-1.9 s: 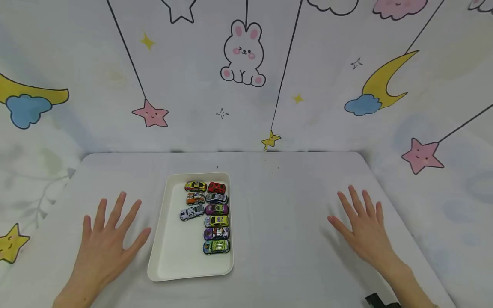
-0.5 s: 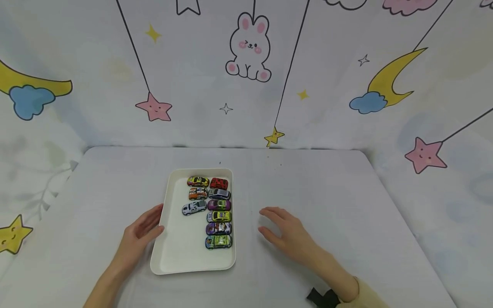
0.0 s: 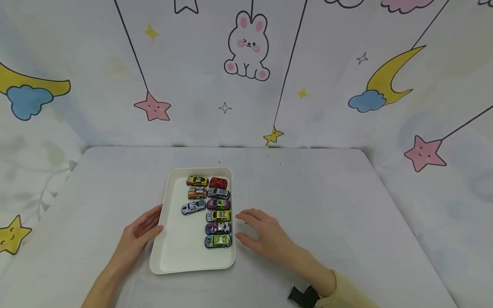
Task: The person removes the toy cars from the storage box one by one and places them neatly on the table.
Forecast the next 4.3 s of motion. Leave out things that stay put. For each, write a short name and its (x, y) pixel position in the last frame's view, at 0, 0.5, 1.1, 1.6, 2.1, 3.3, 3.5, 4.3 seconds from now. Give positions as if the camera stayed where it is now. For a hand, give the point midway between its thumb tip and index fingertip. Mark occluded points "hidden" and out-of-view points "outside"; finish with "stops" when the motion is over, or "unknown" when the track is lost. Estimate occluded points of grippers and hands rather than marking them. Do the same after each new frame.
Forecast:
green toy car: (218, 241) (218, 241) (218, 241) (219, 241) (223, 238) (243, 204) (251, 196) (262, 187)
left hand: (162, 216) (161, 216) (163, 194) (166, 193) (169, 193) stops
right hand: (237, 228) (222, 239) (223, 245) (226, 243) (229, 239) (250, 207) (258, 198) (269, 187)

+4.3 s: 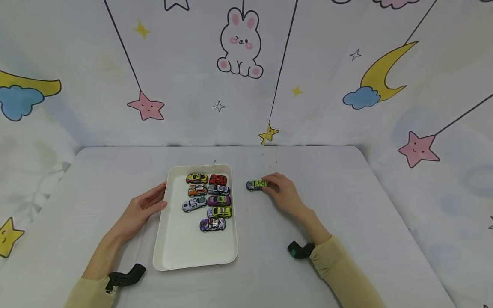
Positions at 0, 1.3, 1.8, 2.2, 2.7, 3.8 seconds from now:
right hand: (264, 185) (266, 182) (265, 182) (266, 182) (263, 183) (217, 226)

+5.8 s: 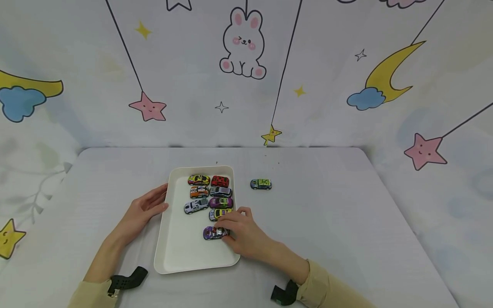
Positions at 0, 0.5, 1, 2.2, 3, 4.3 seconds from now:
purple and white toy car: (216, 233) (214, 232) (214, 229) (255, 196) (264, 197) (263, 195)
right hand: (219, 234) (218, 233) (218, 232) (260, 197) (270, 197) (271, 195)

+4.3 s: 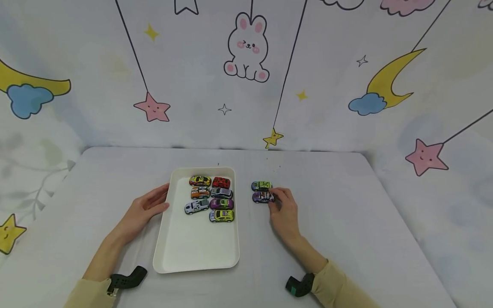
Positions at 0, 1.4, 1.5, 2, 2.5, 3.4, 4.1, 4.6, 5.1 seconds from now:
right hand: (272, 198) (270, 196) (271, 196) (265, 197) (241, 208) (223, 217) (224, 219) stops

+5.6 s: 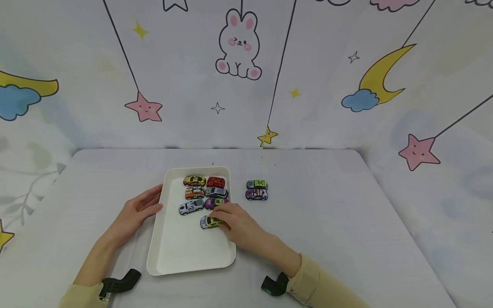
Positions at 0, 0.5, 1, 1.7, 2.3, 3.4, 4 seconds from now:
yellow and white toy car: (212, 222) (211, 223) (208, 221) (210, 215) (238, 204) (251, 205) (254, 204)
right hand: (215, 222) (215, 223) (213, 221) (218, 216) (242, 205) (257, 204) (260, 204)

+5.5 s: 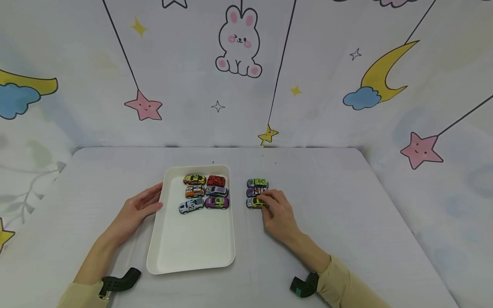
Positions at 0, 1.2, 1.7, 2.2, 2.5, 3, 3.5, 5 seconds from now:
right hand: (262, 202) (249, 202) (226, 207) (219, 204) (217, 203) (215, 203) (215, 204) (215, 207)

